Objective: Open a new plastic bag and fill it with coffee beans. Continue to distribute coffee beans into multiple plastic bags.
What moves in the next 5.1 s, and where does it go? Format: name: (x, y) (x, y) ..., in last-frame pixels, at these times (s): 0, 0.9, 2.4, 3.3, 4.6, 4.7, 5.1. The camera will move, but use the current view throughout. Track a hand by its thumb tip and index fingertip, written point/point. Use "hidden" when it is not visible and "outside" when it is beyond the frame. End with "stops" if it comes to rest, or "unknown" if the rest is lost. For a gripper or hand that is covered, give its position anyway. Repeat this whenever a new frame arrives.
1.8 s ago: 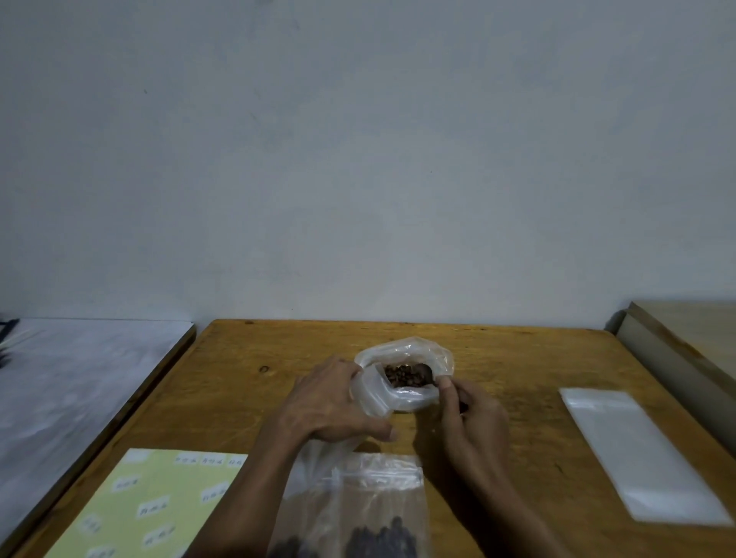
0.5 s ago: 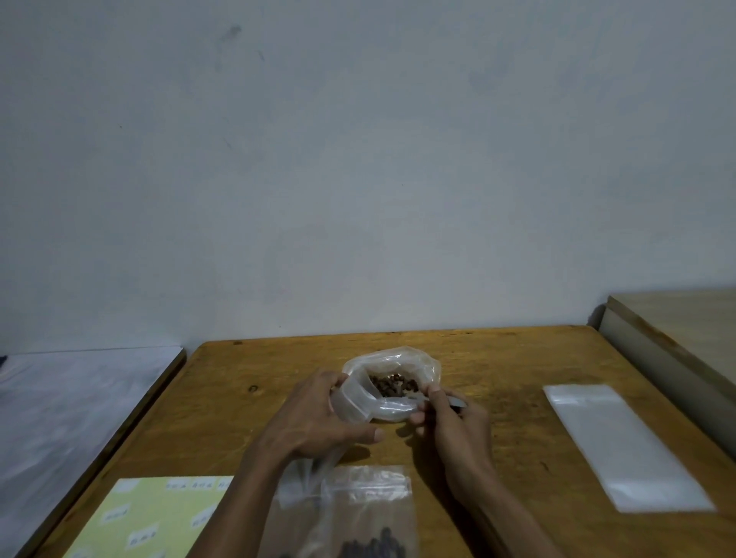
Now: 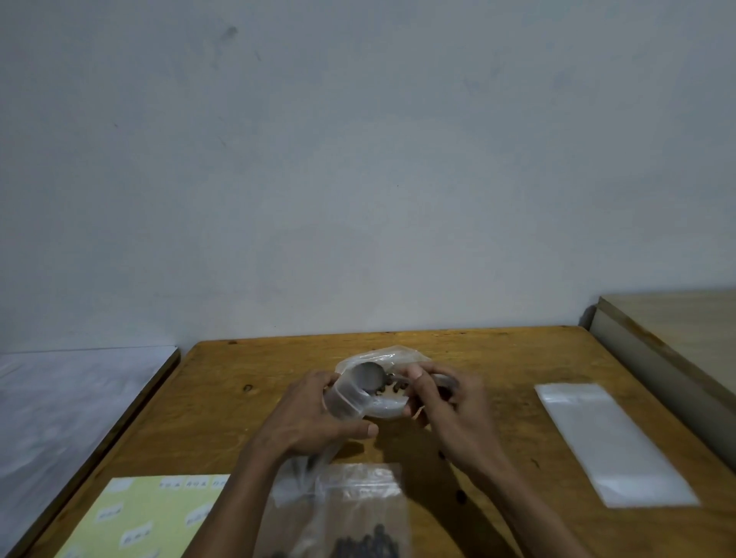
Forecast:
metal spoon: (393, 379) (424, 376) hidden hidden (421, 399) stops
clear zip pouch: (329, 426) (329, 426) (352, 423) (303, 501) (291, 536) stops
left hand: (375, 427)/(340, 371) (376, 426)/(341, 369) (343, 372)/(344, 368) (287, 411)/(280, 431) (578, 425)/(553, 399) (594, 440)/(558, 402) (587, 461)/(557, 431)
right hand: (413, 370)/(400, 370) (447, 366)/(433, 368) (370, 370)/(378, 366) (337, 419)/(345, 426) (606, 416)/(632, 404) (602, 429)/(638, 419) (620, 421)/(629, 420)

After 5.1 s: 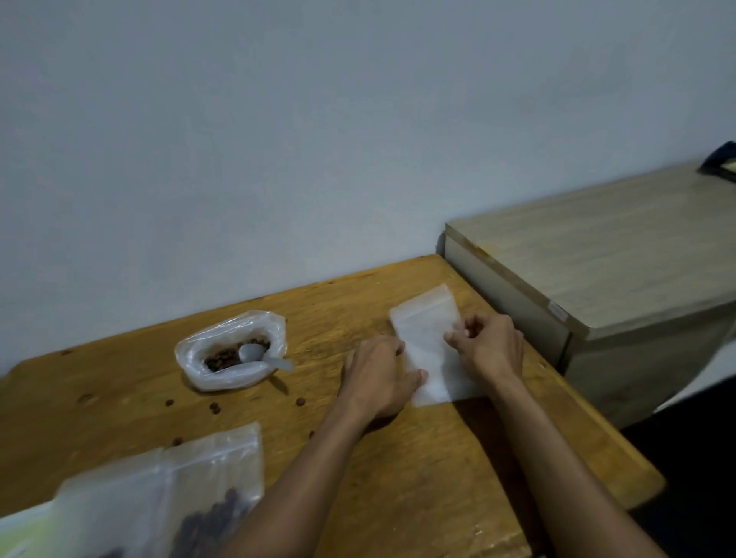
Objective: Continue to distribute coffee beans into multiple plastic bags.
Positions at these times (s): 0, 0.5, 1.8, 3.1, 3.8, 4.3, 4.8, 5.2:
clear zip pouch: (435, 343) (309, 352) (152, 381) (170, 363) (155, 364) (146, 351) (159, 388) (155, 396)
white plastic bag of coffee beans: (231, 351) (231, 351) (231, 351) (231, 351) (231, 351) (231, 351) (231, 351) (194, 339)
left hand: (425, 371)/(405, 352) (303, 308)/(303, 315) (166, 358)/(143, 397) (210, 407)/(193, 303) (207, 400)/(187, 307) (205, 376)/(174, 302) (210, 398)/(189, 334) (208, 406)/(183, 350)
right hand: (447, 330)/(455, 327) (340, 321)/(356, 299) (189, 362)/(178, 366) (213, 343)/(209, 324) (210, 353)/(190, 328) (216, 319)/(216, 315) (271, 345)/(276, 343) (253, 323)/(256, 309)

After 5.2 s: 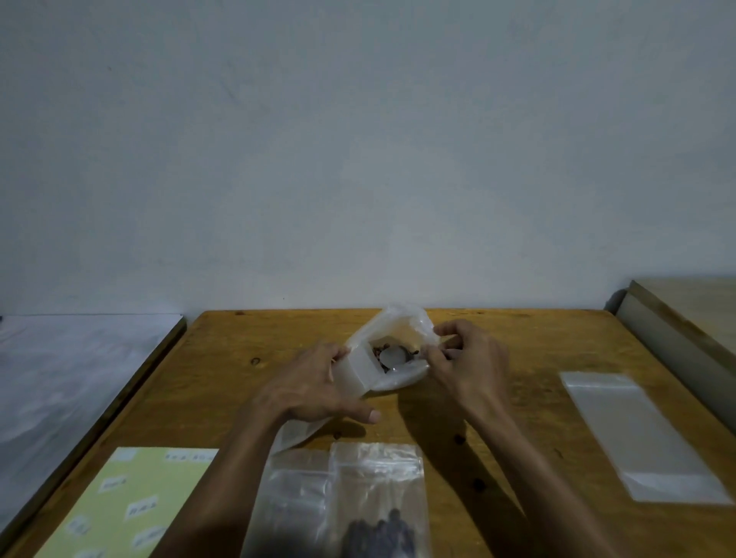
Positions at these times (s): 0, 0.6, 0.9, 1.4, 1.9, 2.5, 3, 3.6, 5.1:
metal spoon: (403, 360) (440, 361) (440, 370) (438, 369) (434, 369) (437, 343) (425, 378) (422, 340) (416, 378)
clear zip pouch: (336, 389) (348, 388) (352, 382) (350, 379) (344, 381) (340, 384) (345, 374) (336, 383) (339, 375)
left hand: (378, 414)/(349, 345) (389, 411)/(366, 347) (399, 417)/(363, 342) (394, 416)/(365, 342) (384, 421)/(362, 343) (380, 410)/(355, 347) (384, 407)/(371, 338) (378, 413)/(351, 346) (382, 409)/(367, 340)
right hand: (428, 341)/(433, 327) (450, 356)/(435, 360) (465, 357)/(449, 362) (467, 356)/(454, 362) (459, 356)/(447, 362) (457, 326)/(442, 336) (447, 367)/(435, 372) (455, 319)/(438, 329) (443, 363)/(429, 369)

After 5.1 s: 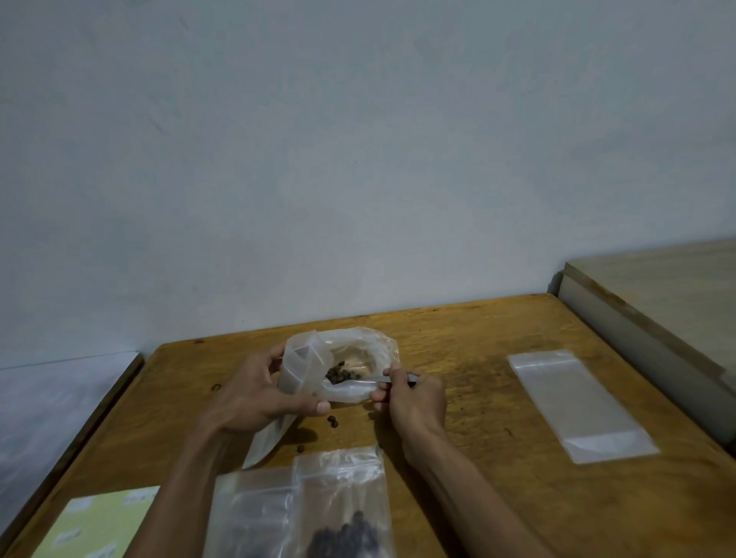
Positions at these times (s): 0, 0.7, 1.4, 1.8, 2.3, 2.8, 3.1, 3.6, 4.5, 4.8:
metal spoon: (373, 381) (337, 353) (363, 365) hidden hidden hidden (368, 372) stops
clear zip pouch: (290, 389) (288, 393) (276, 388) (276, 374) (303, 414) (315, 469) (334, 545) (341, 556) (339, 522) (339, 522)
clear zip pouch: (578, 406) (578, 406) (578, 406) (578, 406) (578, 406) (578, 406) (578, 406) (578, 406) (567, 402) (566, 389)
left hand: (331, 415)/(318, 351) (332, 416)/(308, 362) (326, 403)/(288, 337) (300, 363)/(255, 320) (284, 353)/(293, 349) (286, 391)/(300, 396) (313, 457)/(297, 447) (322, 452)/(303, 414) (564, 415)/(537, 385) (562, 407)/(528, 366)
right hand: (395, 363)/(384, 371) (359, 332)/(349, 341) (370, 355)/(386, 342) (308, 315)/(308, 326) (306, 351)/(309, 351) (340, 381)/(348, 396) (352, 452)/(362, 440) (343, 461)/(363, 412) (573, 394)/(613, 398) (590, 374)/(610, 362)

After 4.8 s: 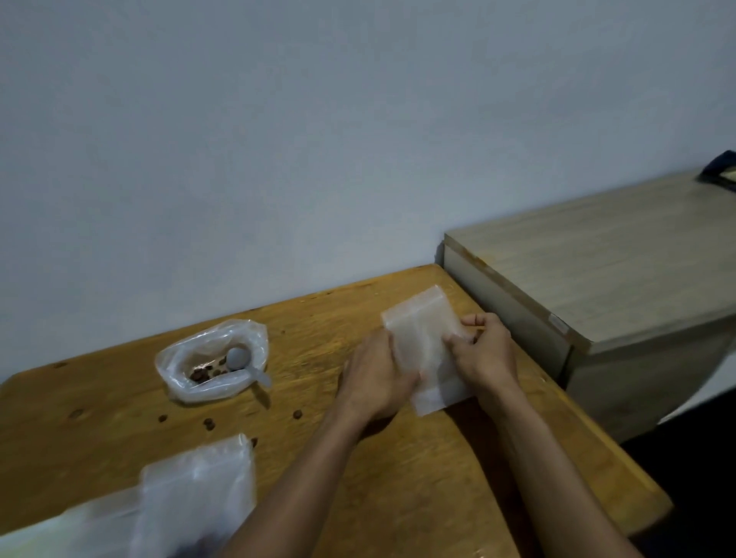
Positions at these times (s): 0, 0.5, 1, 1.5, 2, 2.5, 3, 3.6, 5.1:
clear zip pouch: (428, 350) (261, 381) (93, 390) (105, 389) (121, 386) (91, 427) (96, 407) (116, 414) (126, 424)
left hand: (425, 368)/(400, 334) (272, 319)/(273, 338) (95, 319)/(108, 357) (99, 331)/(109, 367) (96, 362)/(60, 415) (102, 363)/(88, 402) (144, 448)/(138, 342) (165, 430)/(148, 363) (191, 411)/(179, 369)
right hand: (447, 333)/(463, 319) (307, 311)/(328, 273) (94, 367)/(107, 352) (123, 345)/(112, 346) (161, 313)/(161, 323) (124, 392)/(110, 359) (107, 400)/(110, 378) (230, 380)/(274, 351) (274, 340)/(258, 353)

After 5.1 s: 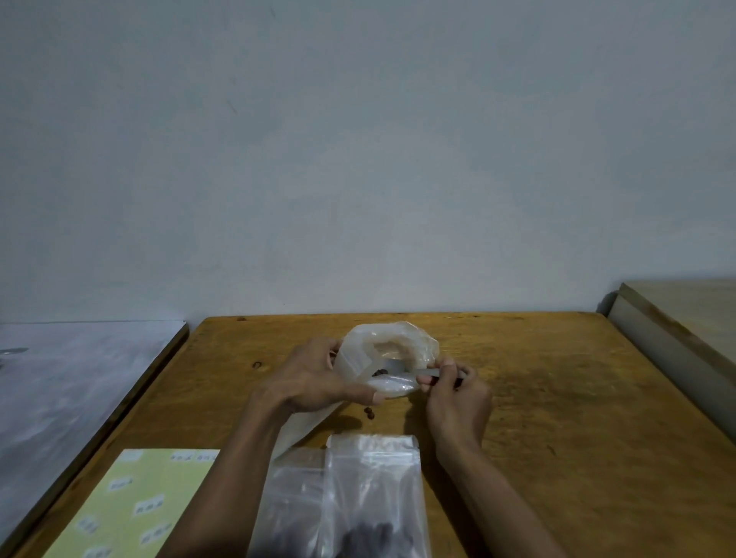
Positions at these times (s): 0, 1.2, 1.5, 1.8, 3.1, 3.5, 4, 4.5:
metal spoon: (414, 373) (427, 340) (413, 342) (423, 366) (432, 358) (423, 334) (426, 363) (427, 377)
clear zip pouch: (328, 394) (337, 390) (339, 384) (337, 381) (337, 386) (338, 388) (338, 378) (340, 371)
left hand: (383, 401)/(365, 356) (377, 409)/(350, 354) (384, 412)/(358, 356) (389, 403)/(361, 344) (375, 418)/(356, 352) (382, 413)/(351, 353) (385, 406)/(352, 345) (382, 399)/(367, 336)
right hand: (452, 355)/(439, 363) (471, 320)/(458, 324) (441, 324)/(427, 329) (454, 351)/(440, 359) (464, 346)/(454, 350) (464, 313)/(452, 320) (442, 348)/(428, 350) (461, 367)/(450, 369)

